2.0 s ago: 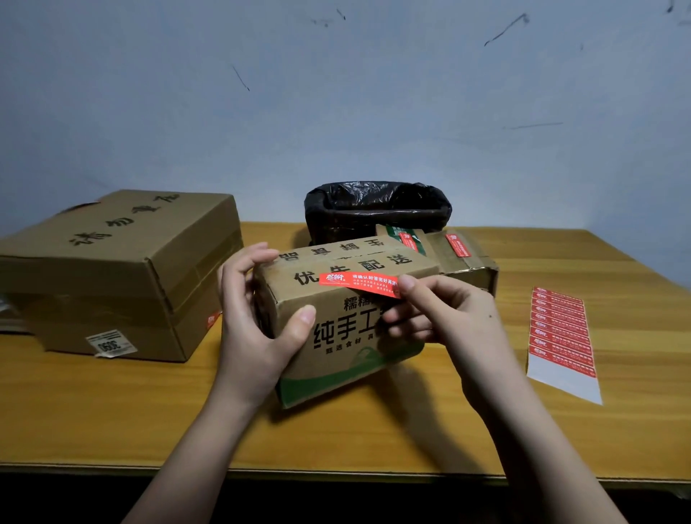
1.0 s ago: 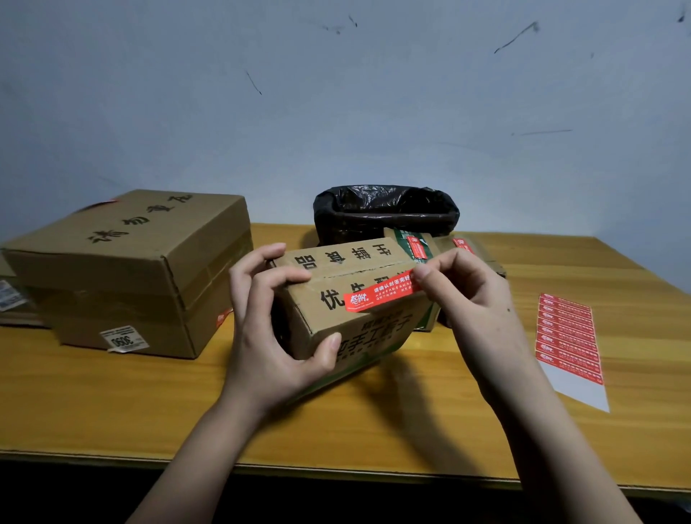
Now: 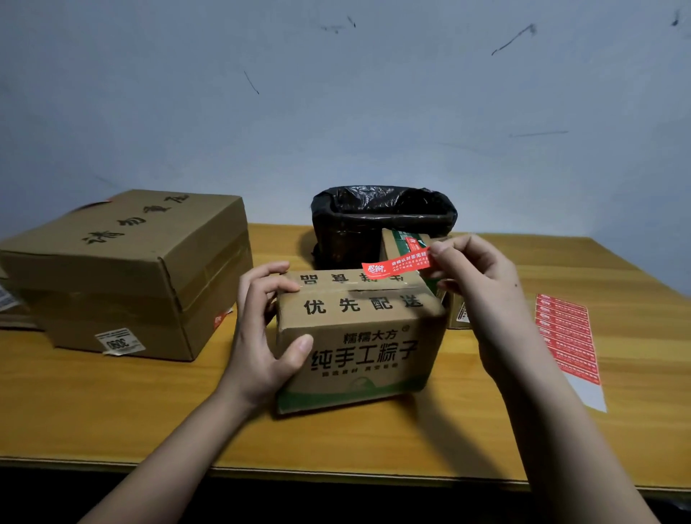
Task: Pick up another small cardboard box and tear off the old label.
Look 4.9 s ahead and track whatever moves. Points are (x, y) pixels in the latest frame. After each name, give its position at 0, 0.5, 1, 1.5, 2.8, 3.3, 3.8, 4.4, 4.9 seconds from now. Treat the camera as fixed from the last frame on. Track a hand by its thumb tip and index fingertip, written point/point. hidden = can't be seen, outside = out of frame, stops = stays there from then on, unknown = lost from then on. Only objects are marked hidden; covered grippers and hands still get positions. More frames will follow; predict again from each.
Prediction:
smooth red sticker label: (397, 266) (389, 271) (388, 279) (380, 274) (372, 298) (375, 275) (367, 295) (369, 300) (369, 301)
left hand: (312, 327)/(300, 285) (316, 320)/(315, 289) (317, 322)/(315, 287) (337, 262)/(336, 269) (339, 265)/(328, 287) (349, 258)/(333, 291) (341, 272)/(327, 294) stops
right hand: (429, 242)/(435, 261) (417, 248)/(420, 266) (414, 256)/(415, 273) (409, 253)/(412, 271) (397, 263)/(410, 283) (402, 243)/(413, 272) (390, 269)/(405, 288) (386, 274)/(402, 282) (384, 277)/(399, 286)

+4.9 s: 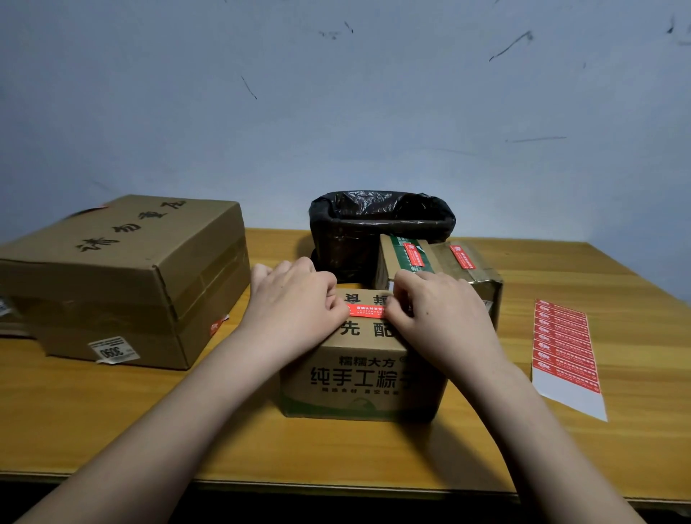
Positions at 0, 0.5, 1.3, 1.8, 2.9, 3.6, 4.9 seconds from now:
small cardboard box with green stripe and black Chinese print: (364, 354) (364, 354) (364, 354) (364, 354) (359, 354) (352, 333) (354, 317)
smooth red sticker label: (367, 310) (369, 311) (370, 313) (370, 313) (356, 310) (320, 279) hidden
left hand: (336, 285)/(322, 305) (336, 285)/(321, 306) (361, 344)/(359, 309) (352, 356)/(342, 313) (347, 370)/(339, 267) (329, 335)/(320, 256) (333, 345)/(330, 171)
right hand: (382, 285)/(397, 294) (390, 288)/(401, 284) (381, 351)/(378, 315) (388, 361)/(391, 323) (388, 362)/(411, 273) (396, 324)/(419, 237) (348, 339)/(381, 204)

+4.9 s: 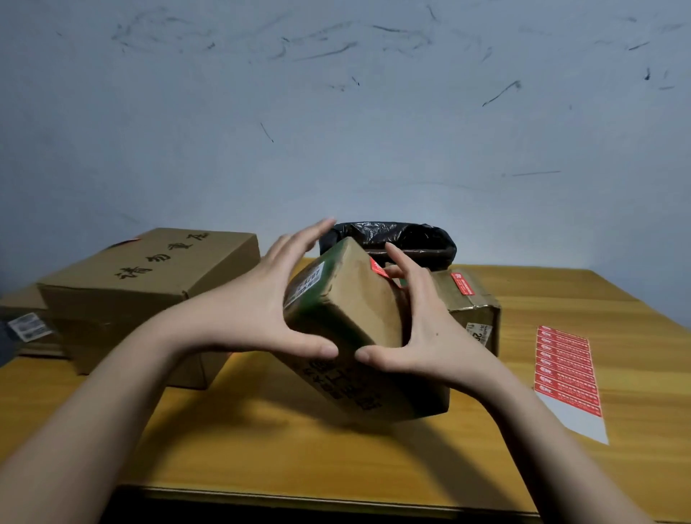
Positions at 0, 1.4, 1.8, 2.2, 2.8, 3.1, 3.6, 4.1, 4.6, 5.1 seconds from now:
small cardboard box with green stripe and black Chinese print: (358, 335) (307, 354) (292, 329) (304, 308) (313, 307) stops
wrinkled red sticker label: (379, 269) (313, 340) (293, 321) (306, 311) (311, 301) (311, 302) (309, 309) (311, 306) stops
left hand: (340, 359)/(338, 211) (279, 401)/(250, 316) (254, 373)/(239, 298) (263, 357)/(260, 293) (264, 362)/(268, 286) (264, 361)/(267, 285) (269, 361)/(266, 291) (264, 361)/(267, 290) (266, 355)/(271, 288) (264, 363)/(274, 287)
right hand: (353, 355)/(383, 237) (325, 351)/(326, 305) (320, 324)/(320, 301) (337, 310)/(340, 296) (343, 297)/(352, 295) (349, 293)/(350, 291) (349, 291)/(353, 295) (349, 293)/(348, 288) (337, 298)/(339, 299) (339, 292)/(343, 293)

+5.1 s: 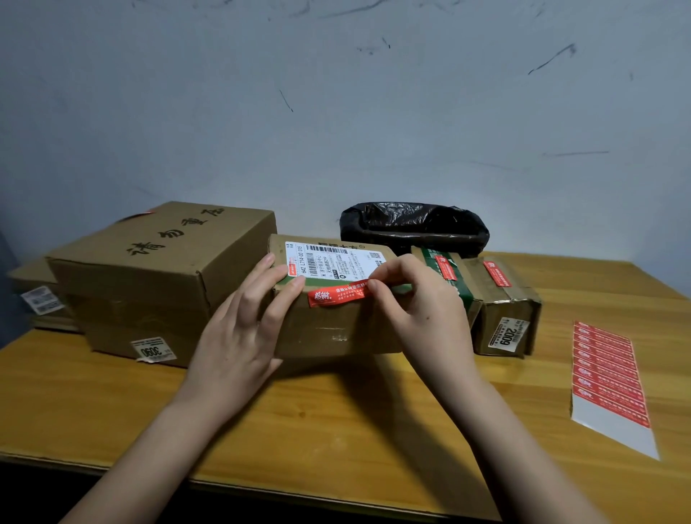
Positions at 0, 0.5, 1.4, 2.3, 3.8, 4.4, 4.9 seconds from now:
small cardboard box with green stripe and black Chinese print: (339, 298) (338, 298) (345, 311) (343, 302) (340, 299) (338, 300) (336, 313)
wrinkled red sticker label: (341, 294) (340, 292) (343, 295) (347, 294) (360, 293) (373, 258) (421, 257)
left hand: (282, 351)/(295, 271) (286, 348)/(294, 272) (291, 359)/(301, 270) (294, 349)/(302, 272) (289, 352)/(303, 276) (289, 353)/(294, 274) (288, 369)/(277, 280)
right hand: (368, 280)/(372, 281) (370, 278)/(375, 277) (363, 280)/(366, 281) (340, 293)/(348, 285) (334, 290)/(348, 292) (362, 261)/(375, 267) (412, 251)/(413, 259)

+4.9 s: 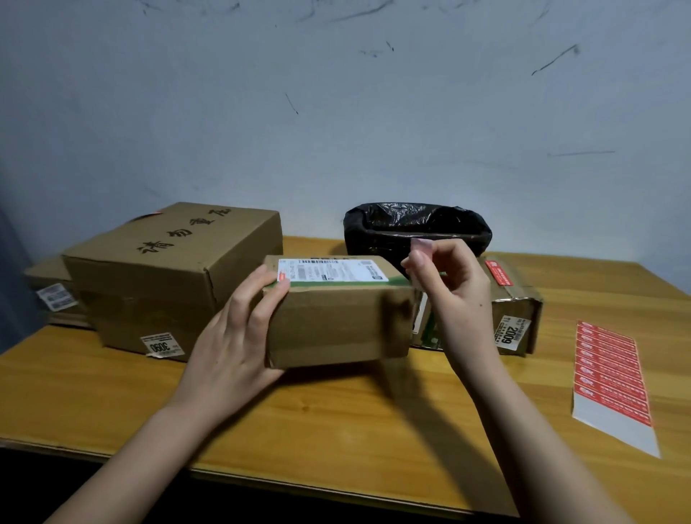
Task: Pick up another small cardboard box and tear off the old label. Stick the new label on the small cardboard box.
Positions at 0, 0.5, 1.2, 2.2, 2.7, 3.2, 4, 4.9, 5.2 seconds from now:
small cardboard box with green stripe and black Chinese print: (339, 310) (337, 299) (371, 341) (383, 357) (380, 362) (373, 356) stops
wrinkled red sticker label: (421, 255) (446, 266) (473, 272) (466, 274) (450, 268) (427, 270) (432, 216) (422, 163) (421, 169)
left hand: (292, 364)/(282, 277) (298, 366)/(269, 253) (322, 358)/(317, 260) (339, 362)/(339, 272) (341, 373)/(335, 269) (416, 242)/(411, 251) (424, 226)/(424, 224) (417, 160)/(414, 149) (416, 161)/(413, 153)
right hand: (412, 249)/(413, 256) (445, 244)/(433, 245) (471, 249)/(440, 268) (466, 252)/(450, 261) (439, 253)/(434, 264) (402, 257)/(413, 238) (417, 241)/(421, 188) (427, 165)/(428, 161) (424, 159)/(428, 158)

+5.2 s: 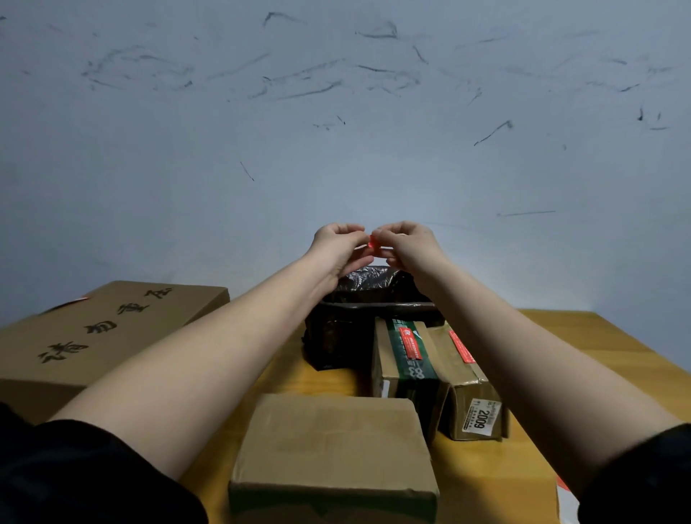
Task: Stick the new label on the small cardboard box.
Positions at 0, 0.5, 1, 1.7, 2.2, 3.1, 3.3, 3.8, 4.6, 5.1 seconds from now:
wrinkled red sticker label: (374, 244) (369, 251) (370, 283) hidden hidden hidden hidden hidden hidden hidden
white backing sheet of red labels: (566, 500) (566, 500) (566, 500) (566, 500) (566, 500) (566, 500) (566, 500) (566, 500) outside outside
left hand: (368, 236)/(364, 229) (367, 249)/(361, 244) (365, 286)/(375, 288) (358, 291)/(370, 293) (356, 286)/(367, 292) (425, 280)/(428, 288) (489, 305)/(486, 318) (564, 416)/(566, 416) (557, 455)/(566, 455) (576, 452)/(574, 459)
right hand: (376, 234)/(379, 233) (368, 245)/(370, 249) (368, 281)/(372, 279) (381, 293)/(376, 295) (379, 293)/(372, 292) (460, 278)/(461, 286) (512, 310)/(512, 318) (593, 427)/(593, 436) (565, 480)/(569, 457) (576, 485)/(584, 466)

